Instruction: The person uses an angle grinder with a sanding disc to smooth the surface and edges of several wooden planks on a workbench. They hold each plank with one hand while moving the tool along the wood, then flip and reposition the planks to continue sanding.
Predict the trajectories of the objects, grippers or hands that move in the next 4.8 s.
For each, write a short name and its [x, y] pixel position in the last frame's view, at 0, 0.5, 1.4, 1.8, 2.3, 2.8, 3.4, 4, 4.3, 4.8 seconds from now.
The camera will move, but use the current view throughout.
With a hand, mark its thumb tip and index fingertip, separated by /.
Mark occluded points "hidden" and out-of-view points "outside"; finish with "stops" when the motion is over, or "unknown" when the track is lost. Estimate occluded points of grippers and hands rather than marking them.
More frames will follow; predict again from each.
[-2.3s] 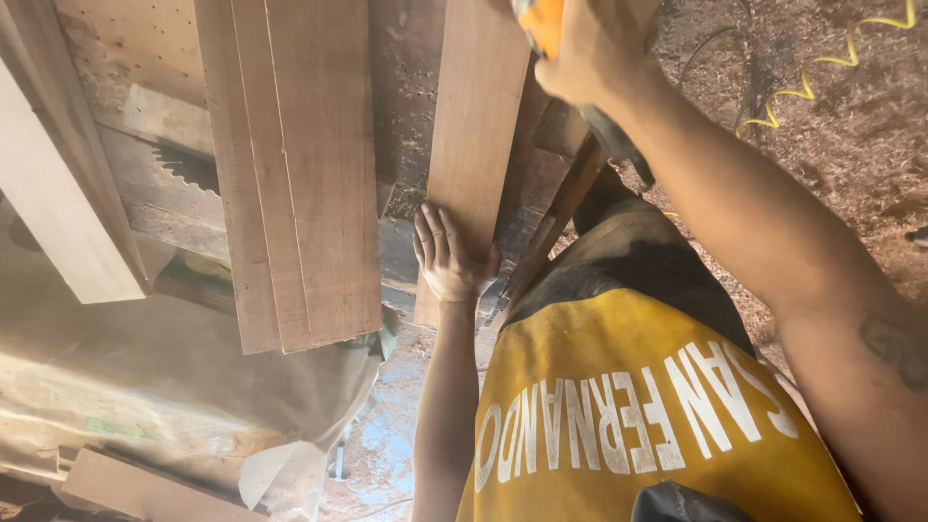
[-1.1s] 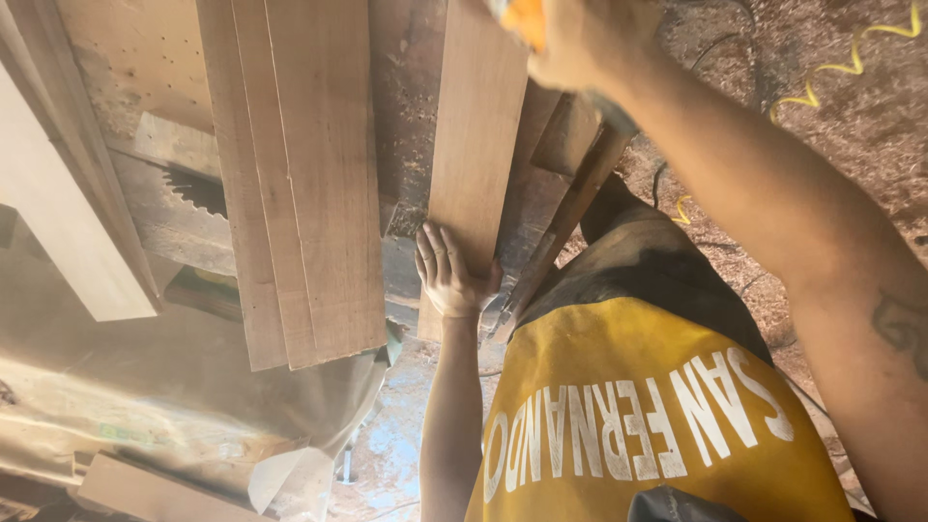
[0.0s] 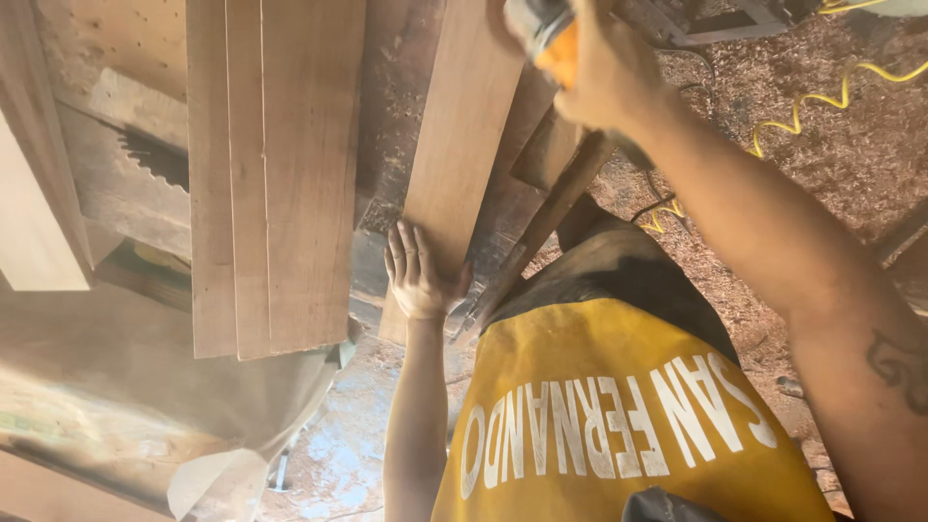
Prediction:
orange angle grinder with sanding disc: [563, 55] [526, 166] [563, 133] [524, 226] [593, 49] [549, 155] outside [492, 219] [490, 218] [520, 64]
narrow light wooden plank: [458, 138] [461, 159] [466, 164] [473, 149] [483, 138] [478, 150] [487, 134] [473, 134] [475, 142] [472, 158]
left hand: [465, 258]/[413, 228] [461, 255]/[419, 223] [464, 274]/[417, 264] [478, 274]/[418, 262] [480, 273]/[424, 263] [478, 274]/[422, 264] [480, 273]/[425, 263] [477, 280]/[421, 268] stops
right hand: [563, 94]/[569, 7] [529, 189]/[516, 115] [561, 161]/[557, 83] [535, 232]/[505, 172] [586, 78]/outside [556, 174]/[544, 99] [609, 7]/outside [506, 233]/[468, 176] [503, 232]/[461, 178] [523, 89]/[502, 9]

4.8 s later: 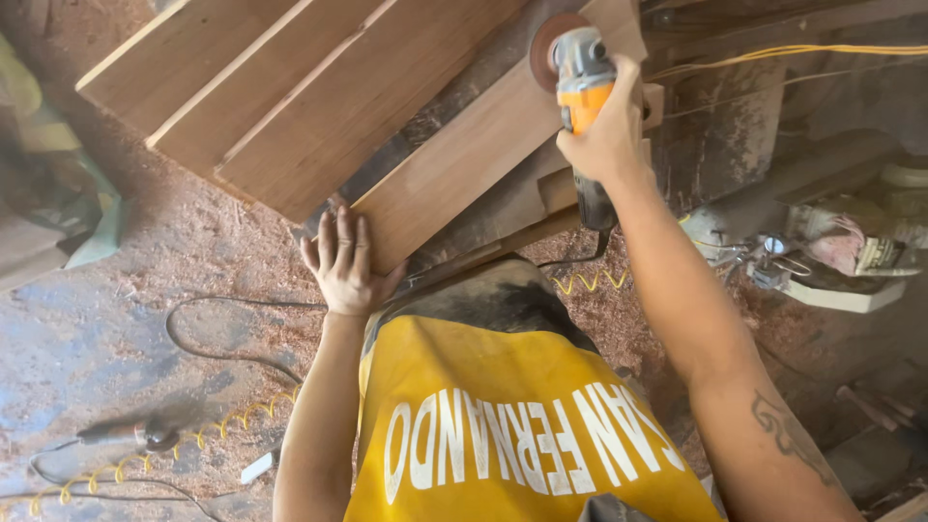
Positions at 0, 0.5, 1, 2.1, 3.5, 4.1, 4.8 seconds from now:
orange angle grinder with sanding disc: [586, 106] [561, 140] [599, 122] [702, 192] hidden [675, 178] [596, 162]
narrow light wooden plank: [481, 145] [479, 145] [479, 145] [426, 165] [511, 252] [473, 200] [529, 156]
left hand: [403, 258]/[359, 216] [399, 254]/[353, 214] [397, 255]/[351, 214] [459, 164]/[430, 103] [424, 275]/[417, 313] [436, 260]/[393, 208] [489, 211]/[455, 171]
right hand: [568, 125]/[611, 56] [548, 158]/[594, 90] [580, 142]/[632, 73] [674, 193]/[734, 178] [548, 216]/[591, 166] [644, 192]/[718, 150] [577, 184]/[624, 120]

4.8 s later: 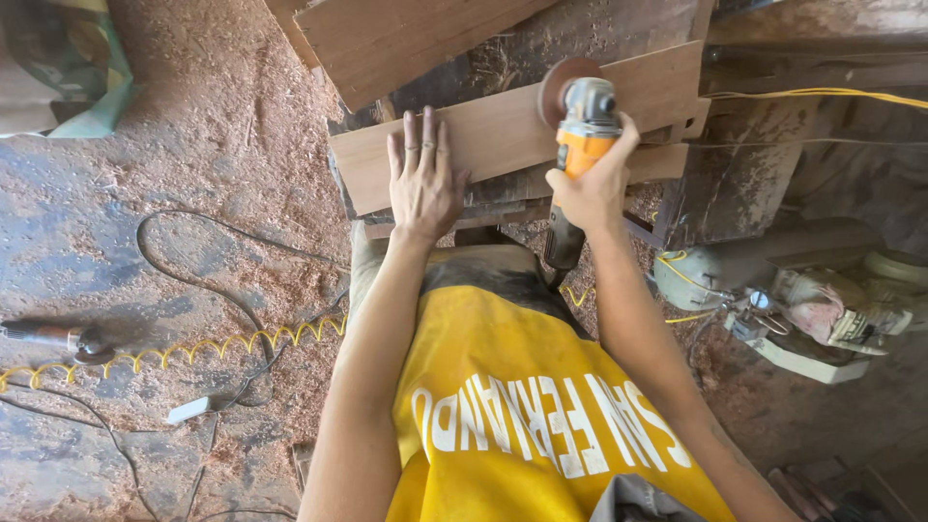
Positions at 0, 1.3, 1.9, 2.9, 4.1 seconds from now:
orange angle grinder with sanding disc: [584, 151] [574, 158] [688, 120] [663, 83] [631, 145]
narrow light wooden plank: [519, 128] [518, 113] [533, 102] [540, 69] [538, 90]
left hand: [465, 177]/[439, 123] [463, 163]/[444, 116] [457, 161]/[441, 113] [461, 172]/[424, 98] [453, 167]/[439, 85]
right hand: [560, 169]/[622, 113] [567, 174]/[620, 117] [655, 131]/[726, 97] [636, 104]/[696, 66] [612, 161]/[668, 119]

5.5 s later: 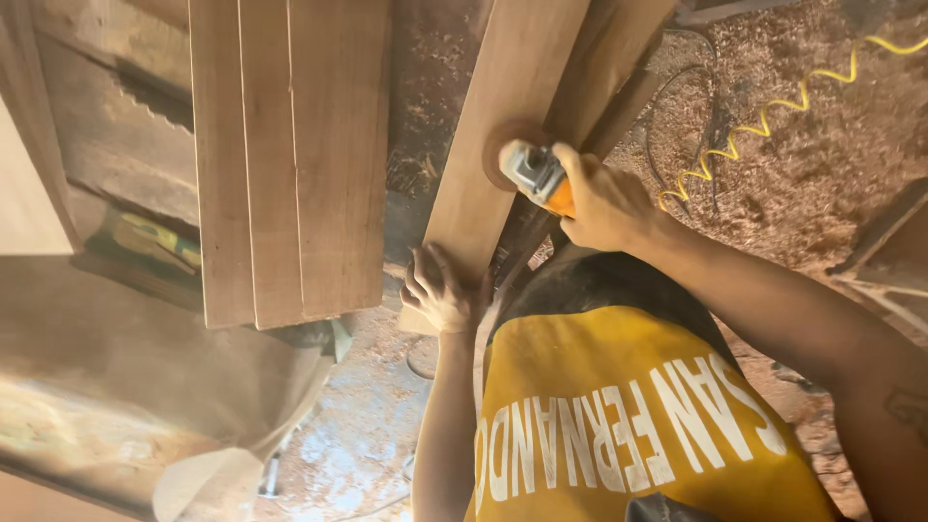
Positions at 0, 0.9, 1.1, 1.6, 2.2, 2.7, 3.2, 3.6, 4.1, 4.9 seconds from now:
orange angle grinder with sanding disc: [560, 196] [574, 144] [616, 35] [584, 146] [574, 71] [576, 26] [530, 161] [521, 221] [514, 209] [565, 79]
left hand: [488, 266]/[428, 243] [484, 267]/[423, 249] [483, 267]/[423, 249] [487, 270]/[426, 250] [489, 271]/[432, 250] [489, 268]/[430, 247] [489, 259]/[432, 238] [425, 294]/[403, 300] [412, 303]/[427, 301] [414, 301]/[424, 301]
right hand: [567, 211]/[564, 130] [581, 172]/[584, 89] [603, 75]/outside [590, 172]/[590, 88] [583, 106]/[591, 3] [579, 76]/outside [538, 186]/[525, 108] [533, 243]/[507, 176] [532, 225]/[497, 164] [568, 103]/[561, 19]

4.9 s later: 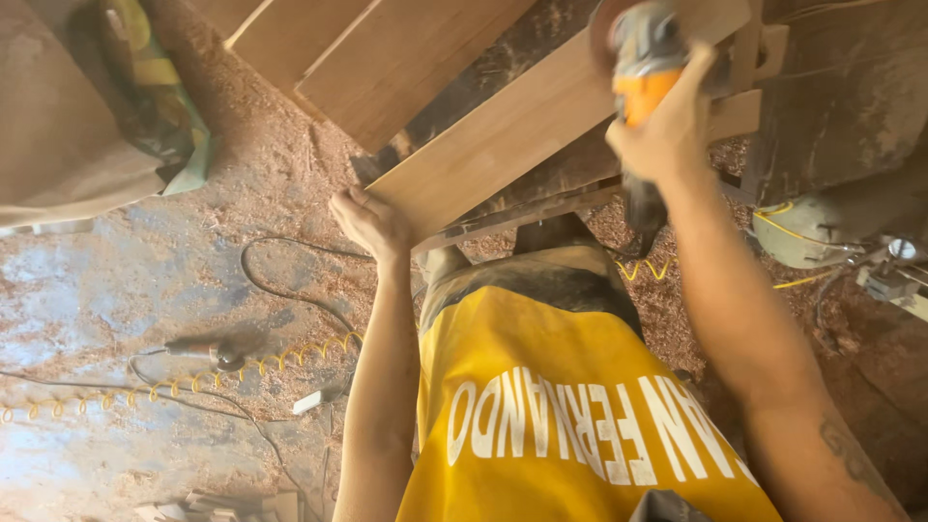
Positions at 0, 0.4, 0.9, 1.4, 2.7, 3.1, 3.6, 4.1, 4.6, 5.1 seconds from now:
orange angle grinder with sanding disc: [647, 96] [516, 196] [443, 247] [603, 156] [489, 262] [601, 197] [787, 69] [699, 204] [661, 212] [485, 231]
narrow light wooden plank: [544, 109] [566, 109] [554, 116] [551, 108] [554, 118] [549, 99] [535, 93] [539, 95] [545, 105] [527, 131]
left hand: [353, 185]/[359, 193] [331, 178]/[377, 172] [292, 167]/[371, 182] [379, 211]/[370, 189] [396, 167]/[398, 168] [389, 195]/[384, 174] [366, 212]/[355, 187] [399, 206]/[357, 191] [378, 185]/[363, 186] [391, 184]/[386, 174]
right hand: [628, 118]/[692, 43] [510, 218]/[531, 142] [455, 264]/[443, 196] [589, 177]/[634, 106] [493, 275]/[493, 214] [592, 214]/[627, 149] [749, 95]/[848, 51] [666, 203]/[687, 182] [629, 221]/[642, 201] [472, 259]/[495, 194]

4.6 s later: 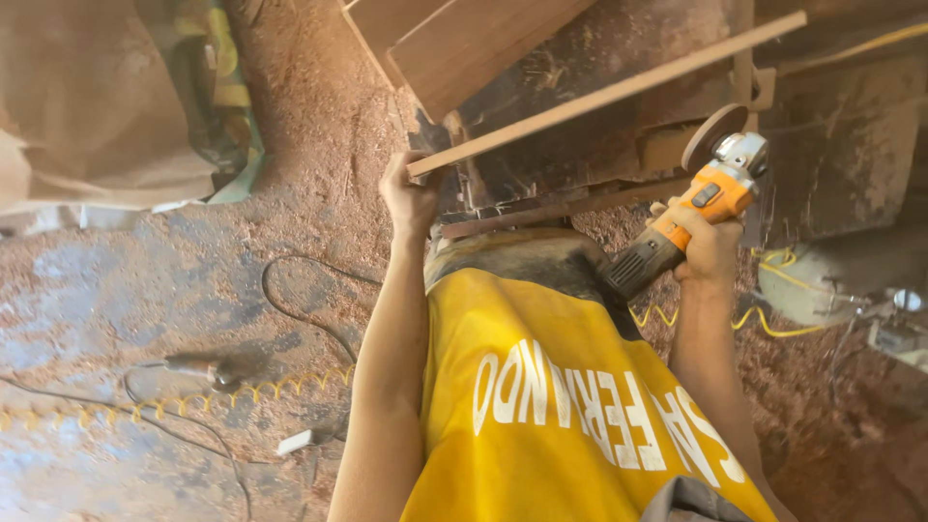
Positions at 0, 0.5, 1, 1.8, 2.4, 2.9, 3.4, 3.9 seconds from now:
orange angle grinder with sanding disc: [708, 199] [555, 189] [509, 221] [784, 119] [844, 78] [594, 178] [526, 207] [879, 60]
narrow light wooden plank: [606, 96] [599, 104] [587, 100] [624, 98] [637, 95] [640, 74] [613, 83] [634, 85]
left hand: [440, 163]/[427, 160] [453, 161]/[453, 148] [455, 165]/[452, 152] [453, 157]/[464, 148] [460, 160]/[472, 151] [457, 163]/[465, 147] [451, 167]/[455, 146] [461, 160]/[471, 147]
right hand: [677, 208]/[688, 191] [537, 219]/[570, 150] [504, 247]/[521, 170] [743, 149]/[821, 97] [797, 104]/[881, 62] [577, 204]/[618, 132] [524, 235]/[546, 160] [828, 99]/outside

